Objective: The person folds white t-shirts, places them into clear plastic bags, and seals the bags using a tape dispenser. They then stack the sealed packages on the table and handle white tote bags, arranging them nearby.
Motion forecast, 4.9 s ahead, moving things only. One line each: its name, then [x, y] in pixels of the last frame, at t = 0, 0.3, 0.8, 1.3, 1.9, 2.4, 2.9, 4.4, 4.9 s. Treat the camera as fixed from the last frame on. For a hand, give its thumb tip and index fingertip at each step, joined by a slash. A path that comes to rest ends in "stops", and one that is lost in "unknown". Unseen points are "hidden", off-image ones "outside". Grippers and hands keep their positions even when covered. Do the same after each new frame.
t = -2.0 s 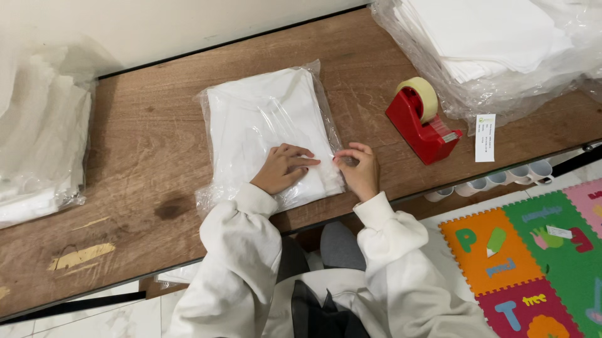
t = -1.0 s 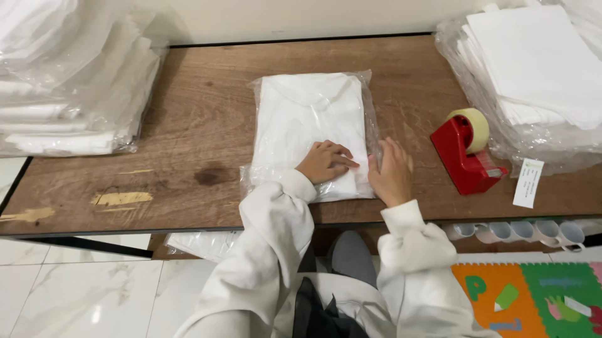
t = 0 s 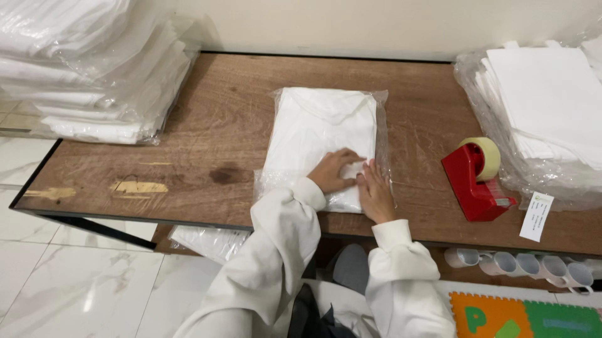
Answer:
white t-shirt in clear plastic bag: [324, 149] [325, 150] [325, 148] [342, 146] [368, 146] [364, 146] [365, 145] [349, 142] [346, 142]
left hand: [357, 182]/[363, 165] [312, 176]/[305, 167] [291, 170]/[283, 175] [312, 168]/[307, 175] [351, 180]/[342, 185] [347, 178]/[339, 183] [348, 177]/[340, 182] [346, 168]/[341, 165] [348, 166]/[343, 167]
right hand: [359, 175]/[363, 164] [355, 177]/[364, 166] [361, 172]/[365, 162] [510, 186]/[519, 185] [516, 192]/[513, 193] [504, 217]/[504, 218] [502, 211]/[501, 212] [368, 160]/[391, 131] [365, 169]/[365, 161]

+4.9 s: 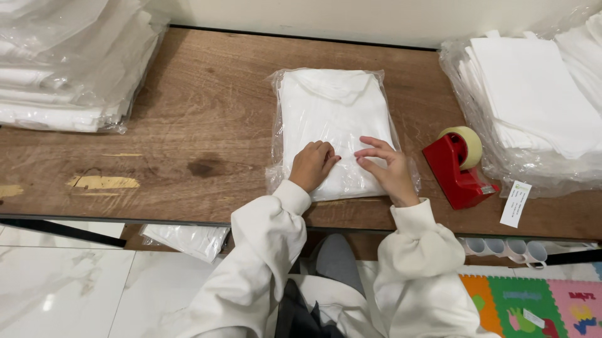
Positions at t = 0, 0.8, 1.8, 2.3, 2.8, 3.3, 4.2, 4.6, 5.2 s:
left hand: [337, 158]/[331, 159] [335, 158]/[329, 159] [333, 155]/[327, 157] [333, 156]/[327, 158] [334, 155]/[327, 156] [379, 171]/[369, 144] [379, 175]/[363, 152] [453, 204]/[459, 171] [479, 205]/[483, 172]
right hand: [356, 162]/[356, 154] [348, 160]/[348, 158] [340, 166]/[339, 160] [329, 171]/[336, 150] [331, 168]/[340, 149] [375, 161]/[397, 137] [372, 163]/[384, 146] [504, 173]/[511, 167] [483, 177]/[478, 180]

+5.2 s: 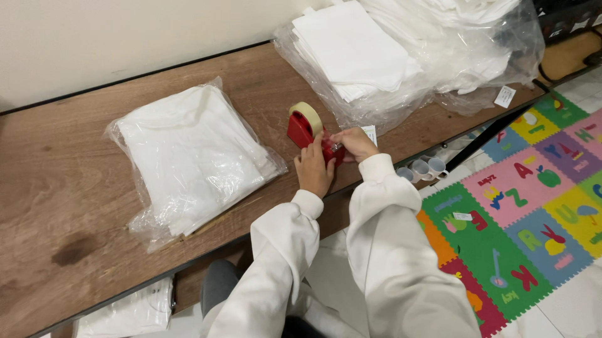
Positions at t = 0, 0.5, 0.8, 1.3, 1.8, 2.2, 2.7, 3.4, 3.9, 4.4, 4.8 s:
white t-shirt in clear plastic bag: [193, 160] [193, 160] [193, 160] [193, 160] [193, 160] [188, 151] [193, 149] [159, 159] [169, 155] [164, 157] [154, 161]
left hand: [333, 161]/[320, 134] [332, 159]/[335, 138] [333, 159]/[338, 144] [333, 159]/[337, 145] [298, 170]/[293, 136] [145, 193]/[126, 189] [143, 206]/[138, 203] [114, 216]/[102, 211] [127, 218]/[128, 223] [120, 217]/[124, 227] [117, 218]/[127, 229]
right hand: [329, 137]/[330, 140] [346, 150]/[347, 151] [341, 153]/[341, 157] [343, 160]/[343, 159] [351, 149]/[351, 148] [171, 182]/[170, 146] [162, 187]/[157, 153] [89, 199]/[94, 195] [95, 213]/[94, 202] [96, 212]/[90, 206] [97, 227]/[94, 219]

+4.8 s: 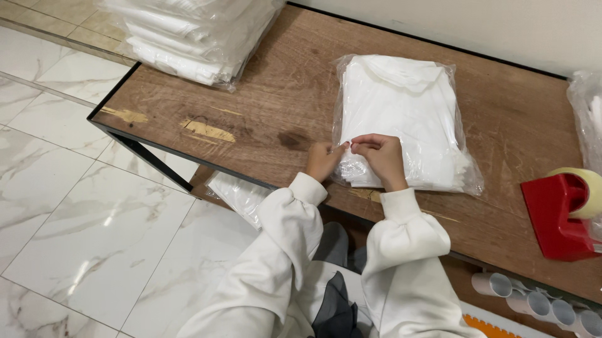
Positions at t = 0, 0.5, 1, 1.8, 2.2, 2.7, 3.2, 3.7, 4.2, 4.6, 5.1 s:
white t-shirt in clear plastic bag: [400, 123] [400, 124] [399, 123] [398, 124] [397, 123] [400, 125] [402, 128] [400, 136] stops
left hand: [345, 146]/[340, 158] [335, 144]/[337, 158] [339, 148]/[334, 159] [340, 151]/[336, 153] [334, 145]/[324, 138] [404, 141]/[381, 117] [398, 148]/[378, 126] [408, 141]/[403, 112] [396, 141]/[396, 121] [400, 141]/[397, 124] [458, 134]/[463, 111]
right hand: [350, 148]/[351, 140] [340, 144]/[344, 131] [343, 149]/[352, 137] [345, 151]/[338, 133] [336, 162]/[335, 142] [422, 141]/[462, 127] [417, 147]/[457, 136] [411, 147]/[442, 122] [403, 148]/[416, 125] [413, 152]/[430, 128] [589, 241]/outside

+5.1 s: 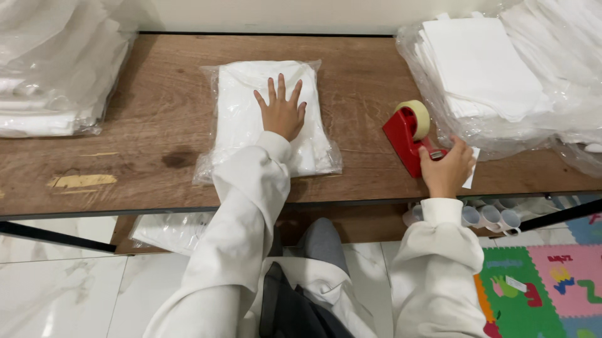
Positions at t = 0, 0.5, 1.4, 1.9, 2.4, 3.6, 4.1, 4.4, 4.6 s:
white t-shirt in clear plastic bag: [269, 120] [270, 114] [269, 116] [269, 115] [271, 114] [270, 115] [267, 110] [263, 111] [261, 110]
red tape dispenser: [410, 139] [411, 137] [406, 130] [404, 134] [397, 123] [391, 125] stops
left hand: [304, 102]/[301, 82] [298, 107]/[291, 91] [296, 110]/[289, 94] [297, 109]/[291, 93] [299, 108]/[292, 93] [298, 107]/[291, 92] [255, 122]/[239, 105] [251, 124]/[232, 112] [235, 116]/[216, 102]
right hand: [423, 151]/[452, 138] [422, 150]/[435, 150] [406, 150]/[425, 143] [424, 145]/[423, 147] [411, 126]/[412, 129] [408, 134]/[408, 133] [290, 123]/[302, 103] [280, 126]/[299, 107] [281, 121]/[301, 103]

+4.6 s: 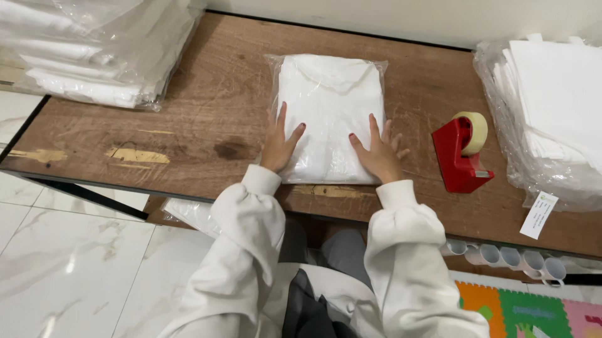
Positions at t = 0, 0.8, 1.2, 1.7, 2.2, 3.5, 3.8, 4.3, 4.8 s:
white t-shirt in clear plastic bag: [329, 119] [325, 125] [332, 125] [329, 123] [327, 123] [266, 3] outside outside outside
left hand: [303, 123]/[283, 103] [262, 146]/[263, 157] [315, 81]/[305, 55] [330, 82]/[326, 69] [328, 81]/[325, 68] outside outside outside outside
right hand: [348, 135]/[370, 117] [379, 154]/[382, 166] [356, 88]/[374, 69] [335, 83]/[343, 71] [334, 82]/[341, 71] outside outside outside outside

